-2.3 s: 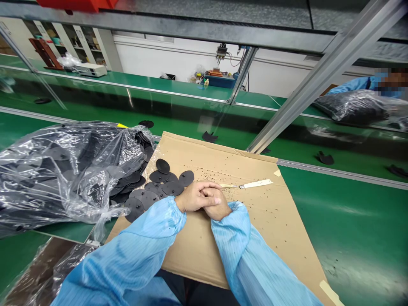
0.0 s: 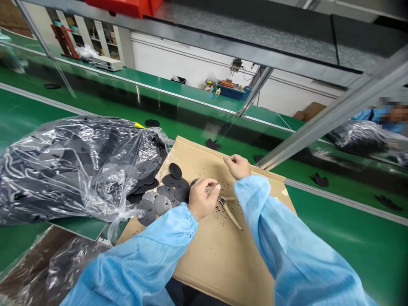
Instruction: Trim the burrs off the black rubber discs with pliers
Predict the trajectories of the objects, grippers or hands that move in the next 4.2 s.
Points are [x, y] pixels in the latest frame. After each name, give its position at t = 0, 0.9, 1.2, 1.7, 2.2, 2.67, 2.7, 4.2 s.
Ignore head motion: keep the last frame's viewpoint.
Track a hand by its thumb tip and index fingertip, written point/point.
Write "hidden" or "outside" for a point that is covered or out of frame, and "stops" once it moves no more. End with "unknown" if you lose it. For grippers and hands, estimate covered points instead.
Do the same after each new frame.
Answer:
curved black plastic part: [213, 144] [213, 146] [210, 144] [217, 134] [190, 167] [191, 168] [192, 168] [221, 193]
black rubber disc: [194, 183] [194, 183] [194, 183] [196, 185] [198, 187] [199, 189] [199, 190] [225, 197]
left hand: [219, 187]/[217, 185] [215, 186]/[217, 187] [215, 186]/[217, 187] [209, 177]/[206, 173] [192, 167]/[190, 167] [194, 167]/[191, 169] [195, 167]/[191, 169] [230, 198]/[223, 188]
right hand: [225, 158]/[228, 164] [218, 149]/[222, 146] [208, 147]/[210, 150] [218, 144]/[217, 141] [203, 184]/[201, 176] [198, 187]/[195, 186] [202, 186]/[198, 186] [228, 199]/[226, 210]

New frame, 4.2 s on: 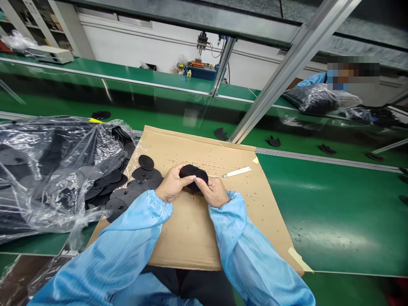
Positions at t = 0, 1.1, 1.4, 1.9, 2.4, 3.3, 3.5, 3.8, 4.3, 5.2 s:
pliers with cream handles: [215, 177] [203, 180] [200, 181] [198, 174] [198, 174] [201, 172] [200, 173] [194, 178] stops
curved black plastic part: [191, 173] [186, 168] [180, 165] [180, 165] [180, 165] [182, 168] [179, 167] [176, 171] stops
black rubber disc: [198, 177] [188, 168] [181, 165] [180, 165] [181, 165] [183, 168] [179, 167] [176, 171] stops
left hand: [197, 176]/[193, 169] [186, 164]/[187, 163] [177, 160]/[177, 158] [178, 162]/[178, 160] [178, 161]/[179, 160] [180, 161]/[179, 158] [178, 160]/[178, 161] [178, 162]/[182, 163] stops
right hand: [196, 178]/[201, 189] [197, 179]/[198, 169] [200, 187]/[201, 173] [193, 180]/[197, 165] [194, 179]/[196, 167] [198, 175]/[200, 165] [196, 178]/[198, 166] [191, 184]/[192, 171] stops

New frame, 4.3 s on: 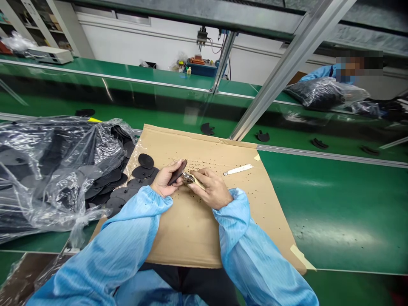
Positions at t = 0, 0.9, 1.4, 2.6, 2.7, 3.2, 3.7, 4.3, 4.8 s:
curved black plastic part: [178, 172] [177, 171] [179, 172] [196, 168] [197, 159] [147, 119] stops
curved black plastic part: [207, 129] [207, 129] [207, 129] [207, 129] [207, 129] [185, 123] [187, 124] [185, 125] hidden
black rubber disc: [178, 172] [178, 171] [179, 172] [193, 167] [192, 158] [147, 119] stops
left hand: [181, 162]/[183, 163] [179, 161]/[183, 162] [183, 162]/[184, 165] [188, 164]/[186, 161] [185, 162]/[182, 160] [186, 162]/[184, 161] [189, 164]/[188, 163] [191, 165]/[190, 164] [193, 166]/[191, 164]
right hand: [191, 185]/[189, 172] [192, 183]/[190, 172] [192, 186]/[189, 174] [199, 169]/[201, 173] [199, 160]/[203, 164] [188, 127]/[191, 121] [193, 131]/[194, 131] [192, 132]/[194, 134] unknown

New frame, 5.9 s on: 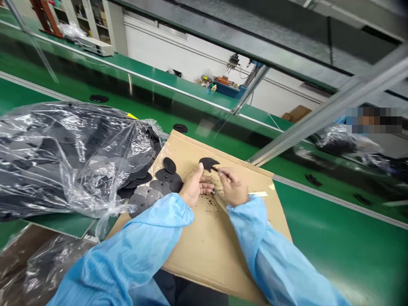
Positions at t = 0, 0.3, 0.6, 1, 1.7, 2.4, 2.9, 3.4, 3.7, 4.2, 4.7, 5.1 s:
pliers with cream handles: [218, 197] [218, 197] [217, 192] [236, 187] [229, 188] [232, 189] [225, 195] [223, 198] stops
curved black plastic part: [208, 163] [208, 166] [205, 168] [205, 171] [209, 173] [209, 170] [204, 182] [206, 185] stops
left hand: [200, 166]/[205, 173] [204, 174]/[202, 175] [212, 182]/[206, 175] [205, 173]/[204, 175] [208, 176]/[207, 179] [204, 172]/[202, 171] [205, 175]/[208, 172] [207, 177]/[212, 176] stops
right hand: [221, 172]/[218, 167] [217, 197]/[220, 185] [215, 198]/[215, 185] [229, 191]/[231, 178] [222, 192]/[225, 180] [225, 192]/[227, 182] [217, 199]/[218, 187] [216, 202]/[214, 190] [215, 203]/[213, 190] [215, 203]/[212, 191] stops

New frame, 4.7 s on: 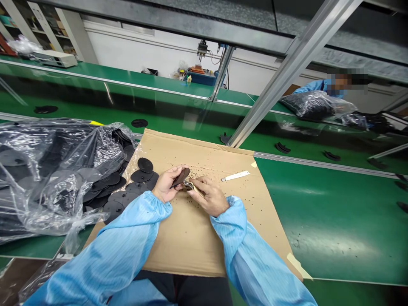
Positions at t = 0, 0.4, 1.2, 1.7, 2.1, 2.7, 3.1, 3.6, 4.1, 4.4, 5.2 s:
curved black plastic part: [181, 177] [181, 177] [190, 170] [188, 170] [186, 169] [183, 169] [184, 170] [184, 171] [189, 176] [189, 177] [186, 172]
black rubber disc: [145, 165] [145, 165] [145, 165] [141, 163] [144, 159] [194, 172] [191, 174] [191, 173] [196, 178] [196, 179] [187, 172]
right hand: [191, 192]/[188, 180] [190, 192]/[188, 183] [202, 180]/[208, 170] [136, 170]/[141, 163] [146, 156]/[142, 151] [200, 180]/[195, 172] [197, 180]/[192, 176] [198, 174]/[200, 168] [195, 179]/[201, 191] [195, 178]/[198, 189] [191, 183]/[193, 174]

